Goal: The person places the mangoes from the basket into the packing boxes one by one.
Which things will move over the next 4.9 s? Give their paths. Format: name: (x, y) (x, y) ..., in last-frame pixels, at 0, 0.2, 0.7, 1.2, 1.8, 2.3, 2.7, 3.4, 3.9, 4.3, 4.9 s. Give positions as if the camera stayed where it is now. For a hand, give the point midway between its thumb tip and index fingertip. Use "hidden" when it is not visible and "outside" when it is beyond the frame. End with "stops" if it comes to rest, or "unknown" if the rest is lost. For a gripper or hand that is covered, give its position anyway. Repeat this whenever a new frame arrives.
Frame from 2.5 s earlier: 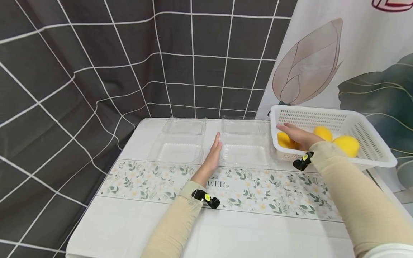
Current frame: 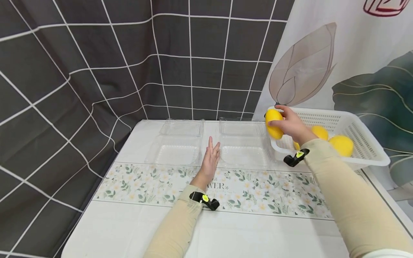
small yellow mango: (274, 124) (267, 122) (250, 133) (239, 150) (234, 157) stops
long yellow mango: (298, 145) (298, 145) (298, 145) (298, 145) (298, 145) (298, 145) (298, 145) (298, 145) (307, 144) (308, 143) (308, 134)
right hand: (274, 114) (267, 113) (249, 128) (237, 145) (232, 155) (230, 154) (239, 138) (300, 133) (304, 144) (306, 145) (302, 128)

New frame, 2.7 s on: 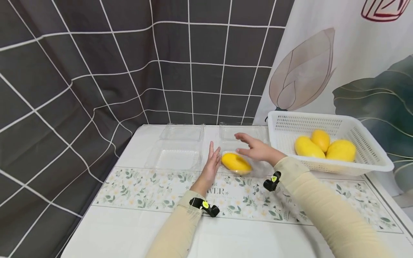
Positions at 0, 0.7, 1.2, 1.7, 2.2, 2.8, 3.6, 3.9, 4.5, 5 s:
long yellow mango: (309, 148) (309, 148) (305, 147) (306, 147) (303, 136) (284, 125) (254, 138) (248, 145) (246, 150) (245, 156)
right hand: (239, 142) (301, 137) (305, 148) (307, 149) (303, 131) (287, 118) (260, 131) (253, 137) (253, 140) (253, 145)

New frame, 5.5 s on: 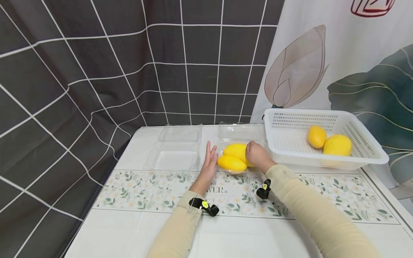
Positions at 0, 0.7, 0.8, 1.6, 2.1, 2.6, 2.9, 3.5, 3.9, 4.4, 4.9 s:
long yellow mango: (240, 154) (230, 154) (229, 154) (235, 154) stops
clear plastic clamshell box: (241, 150) (231, 151) (230, 151) (229, 150) (230, 150) (229, 145) (229, 144) (229, 145) (229, 147) (229, 149) (229, 154)
left hand: (215, 147) (204, 149) (202, 149) (204, 142) (204, 139) (201, 137) (198, 136) (198, 127) (200, 121) (203, 123) (205, 135)
right hand: (253, 146) (242, 146) (241, 145) (258, 135) (259, 138) (256, 134) (256, 133) (259, 125) (261, 117) (256, 120) (256, 133)

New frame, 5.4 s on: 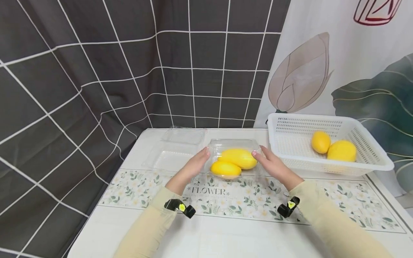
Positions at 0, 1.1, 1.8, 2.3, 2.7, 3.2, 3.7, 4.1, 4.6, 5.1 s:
small yellow mango: (226, 169) (226, 169) (226, 169) (226, 169) (226, 169) (226, 169) (226, 160) stops
long yellow mango: (238, 158) (238, 158) (238, 158) (238, 158) (238, 158) (238, 158) (238, 149) stops
left hand: (211, 149) (210, 162) (209, 158) (209, 157) (208, 157) (209, 159) (210, 153) (212, 156) stops
right hand: (260, 149) (264, 162) (264, 162) (264, 160) (265, 161) (264, 160) (263, 157) (262, 163) (260, 168) (262, 162)

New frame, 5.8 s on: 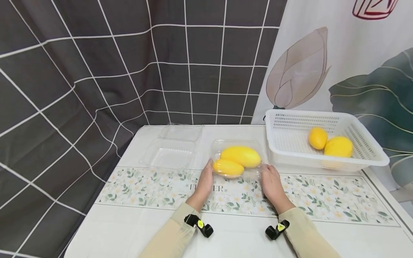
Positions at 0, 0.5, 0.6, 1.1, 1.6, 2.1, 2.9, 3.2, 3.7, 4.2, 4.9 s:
small yellow mango: (228, 168) (240, 182) (243, 184) (262, 190) (291, 192) (321, 195) (317, 195) stops
long yellow mango: (241, 156) (254, 169) (257, 171) (275, 177) (303, 179) (331, 181) stops
clear plastic clamshell box: (237, 160) (250, 174) (253, 176) (272, 182) (302, 184) (332, 188) stops
clear plastic clamshell box: (174, 148) (174, 148) (174, 148) (174, 148) (174, 148) (174, 148) (174, 148) (174, 148) (174, 148) (178, 149) (213, 149)
left hand: (214, 158) (226, 176) (229, 178) (247, 185) (274, 186) (303, 188) (228, 169) (167, 138) (131, 149) (141, 149) (183, 149)
right hand: (269, 166) (284, 182) (288, 185) (309, 192) (345, 196) (383, 206) (262, 188) (223, 173) (198, 159) (197, 161) (237, 162)

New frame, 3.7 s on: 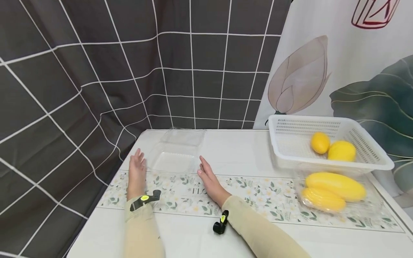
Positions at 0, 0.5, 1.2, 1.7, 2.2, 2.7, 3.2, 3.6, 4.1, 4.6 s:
clear plastic clamshell box: (177, 153) (181, 152) (217, 153) (231, 154) stops
left hand: (136, 153) (145, 153) (187, 153) (201, 155) (201, 151) (197, 150) stops
right hand: (202, 163) (200, 165) (240, 166) (257, 167) (267, 162) (297, 130) (325, 112) (326, 124) (325, 146) (324, 148)

